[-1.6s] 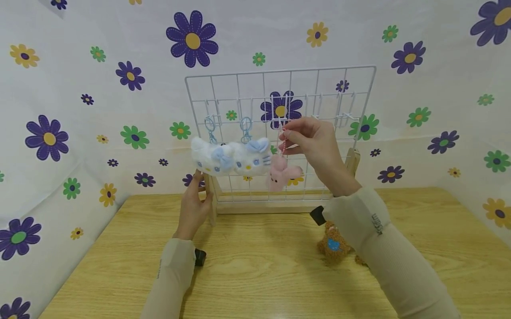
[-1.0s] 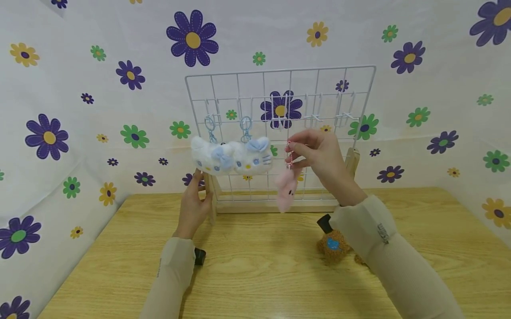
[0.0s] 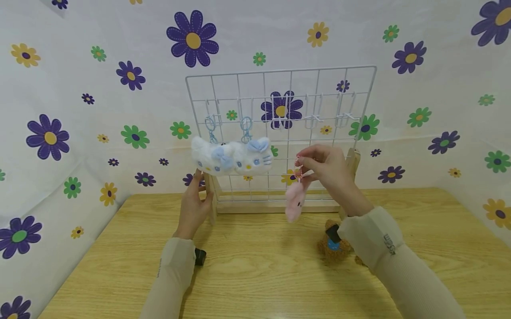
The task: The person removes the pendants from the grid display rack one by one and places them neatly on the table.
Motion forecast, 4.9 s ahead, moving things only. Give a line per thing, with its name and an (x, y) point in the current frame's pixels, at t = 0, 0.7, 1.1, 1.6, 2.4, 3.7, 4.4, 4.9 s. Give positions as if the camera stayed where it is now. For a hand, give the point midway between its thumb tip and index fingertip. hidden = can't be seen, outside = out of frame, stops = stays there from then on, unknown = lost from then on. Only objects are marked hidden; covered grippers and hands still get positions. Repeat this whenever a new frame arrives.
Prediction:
pink plush bunny pendant: (295, 200) (303, 207) (305, 210) (308, 216) (311, 227) (299, 237) (296, 239) (305, 243)
right hand: (299, 158) (306, 166) (308, 171) (310, 176) (312, 190) (300, 207) (290, 224) (297, 227)

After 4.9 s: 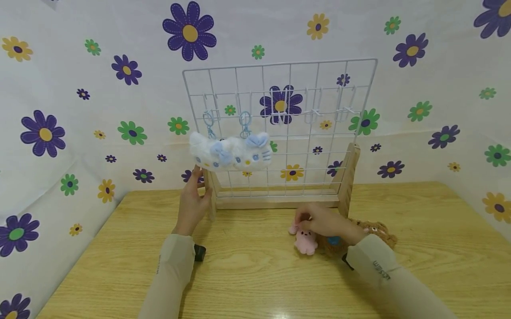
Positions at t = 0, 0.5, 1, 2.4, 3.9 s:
right hand: (297, 223) (306, 199) (309, 184) (289, 163) (262, 125)

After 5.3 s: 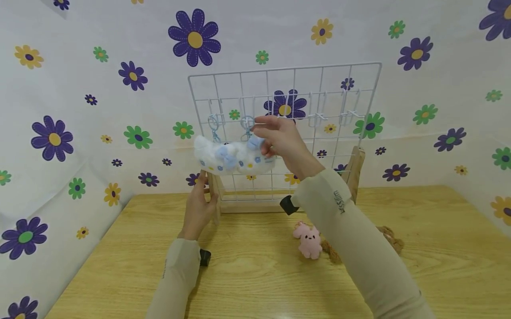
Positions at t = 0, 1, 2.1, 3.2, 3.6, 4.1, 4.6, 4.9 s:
white plush kitty pendant: (254, 157) (253, 158) (249, 162) (257, 188) (265, 189) (272, 194) (275, 198) (277, 202)
right hand: (256, 126) (252, 127) (253, 130) (264, 149) (270, 154) (277, 162) (281, 164) (283, 167)

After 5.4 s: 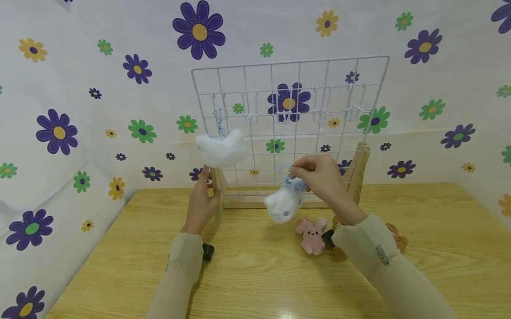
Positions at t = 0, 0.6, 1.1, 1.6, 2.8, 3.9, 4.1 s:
white plush kitty pendant: (284, 203) (286, 216) (289, 226) (285, 236) (283, 229) (279, 224) (279, 224)
right hand: (291, 169) (293, 183) (295, 195) (292, 206) (294, 200) (290, 170) (288, 167)

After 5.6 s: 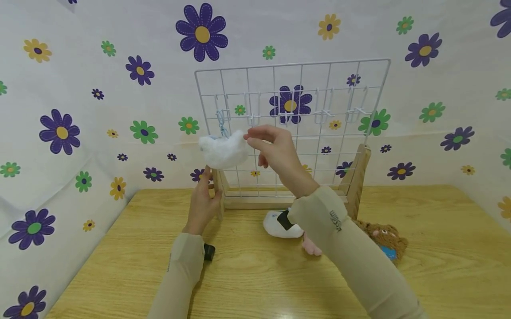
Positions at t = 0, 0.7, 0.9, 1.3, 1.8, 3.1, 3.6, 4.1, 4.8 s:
white plush kitty pendant: (224, 151) (224, 151) (224, 151) (224, 151) (219, 156) (226, 174) (232, 190) (241, 194) (248, 199)
right hand: (250, 137) (235, 132) (230, 131) (228, 128) (223, 126) (226, 143) (235, 154) (241, 161) (245, 167)

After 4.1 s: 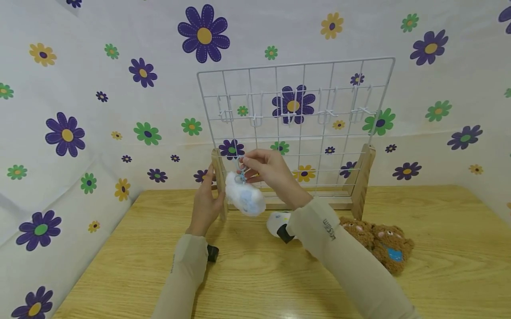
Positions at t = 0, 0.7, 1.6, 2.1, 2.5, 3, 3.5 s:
white plush kitty pendant: (244, 195) (251, 200) (253, 214) (249, 221) (248, 228) (247, 233) (247, 229)
right hand: (244, 161) (248, 168) (250, 179) (247, 186) (244, 193) (242, 199) (245, 198)

